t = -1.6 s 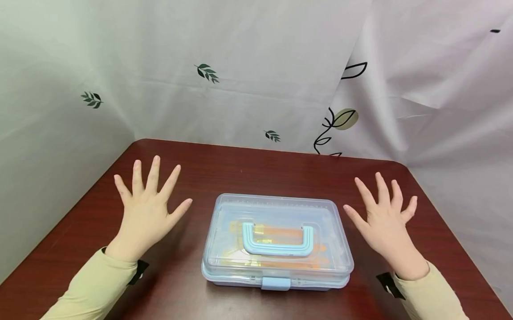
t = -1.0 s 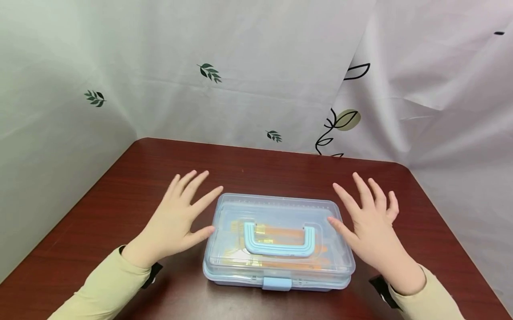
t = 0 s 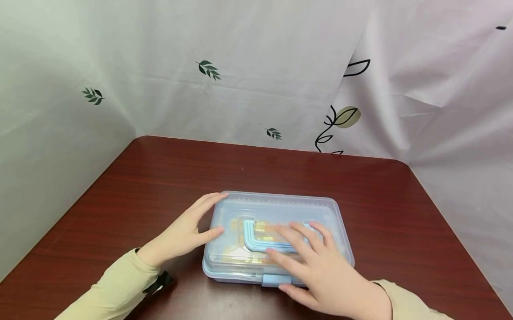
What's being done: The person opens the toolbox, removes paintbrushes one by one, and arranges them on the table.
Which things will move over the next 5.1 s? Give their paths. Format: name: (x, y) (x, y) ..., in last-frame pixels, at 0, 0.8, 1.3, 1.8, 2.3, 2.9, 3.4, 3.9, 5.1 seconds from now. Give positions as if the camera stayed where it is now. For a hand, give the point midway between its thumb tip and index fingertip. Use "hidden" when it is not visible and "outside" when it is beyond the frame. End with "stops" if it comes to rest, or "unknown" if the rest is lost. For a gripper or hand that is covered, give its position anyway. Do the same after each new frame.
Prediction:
left hand: (222, 213) (221, 214) (222, 221) (218, 227) stops
right hand: (269, 271) (269, 289) (269, 292) (269, 291) (269, 289) (268, 290) (268, 291) (271, 293) (278, 291)

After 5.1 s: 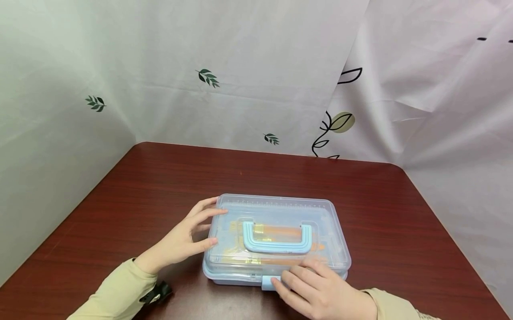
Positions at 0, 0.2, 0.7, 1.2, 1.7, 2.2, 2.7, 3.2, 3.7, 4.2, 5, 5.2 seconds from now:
left hand: (218, 229) (218, 228) (218, 228) (218, 228) (217, 228) (217, 228) (218, 228) (217, 228) (217, 228) (215, 241) stops
right hand: (278, 288) (274, 305) (277, 317) (270, 318) (271, 312) (274, 312) (285, 288) (321, 247) (329, 258) (327, 258) (322, 254) (321, 253)

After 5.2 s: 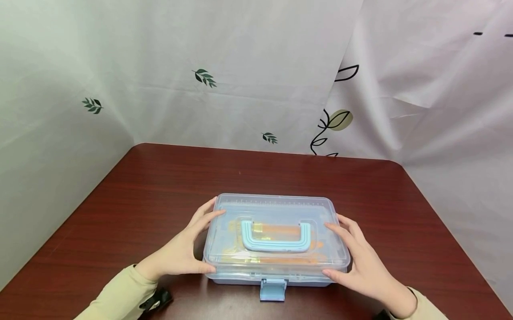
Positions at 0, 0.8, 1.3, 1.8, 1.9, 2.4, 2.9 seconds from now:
left hand: (217, 242) (218, 223) (217, 221) (215, 219) (213, 224) (219, 239) (216, 227)
right hand: (320, 251) (326, 231) (330, 247) (337, 247) (339, 246) (340, 242) (342, 232)

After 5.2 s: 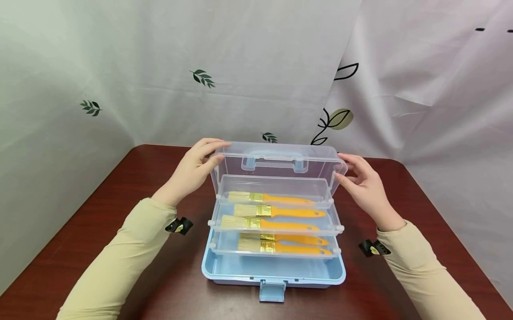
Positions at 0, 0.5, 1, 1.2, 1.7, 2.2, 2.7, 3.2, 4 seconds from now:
left hand: (223, 150) (210, 155) (211, 160) (211, 158) (200, 149) (186, 144) (185, 149) (184, 152) (186, 159)

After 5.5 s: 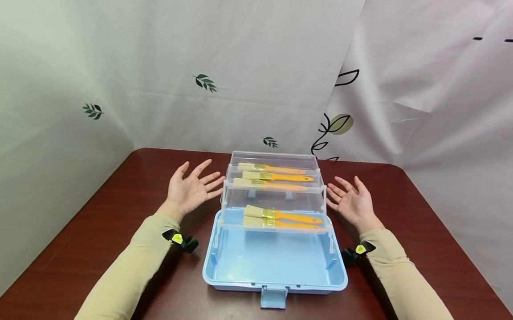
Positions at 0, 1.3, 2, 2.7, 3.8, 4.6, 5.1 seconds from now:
left hand: (196, 159) (228, 194) (229, 202) stops
right hand: (343, 176) (345, 167) (336, 162) (283, 195) (279, 213) stops

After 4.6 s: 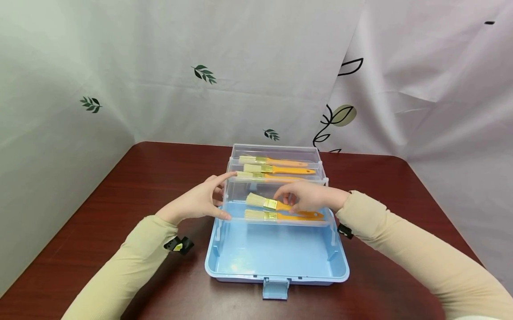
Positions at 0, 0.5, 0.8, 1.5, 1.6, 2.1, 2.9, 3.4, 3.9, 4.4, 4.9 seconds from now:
paintbrush with orange handle: (284, 207) (283, 207) (284, 207) (284, 208) (284, 206) (285, 201) (307, 180) (329, 178) (347, 179) (350, 190) (347, 196)
right hand: (279, 209) (278, 209) (278, 210) (279, 210) (278, 209) (280, 203) (302, 180) (325, 175) (345, 176) (349, 186) (343, 192)

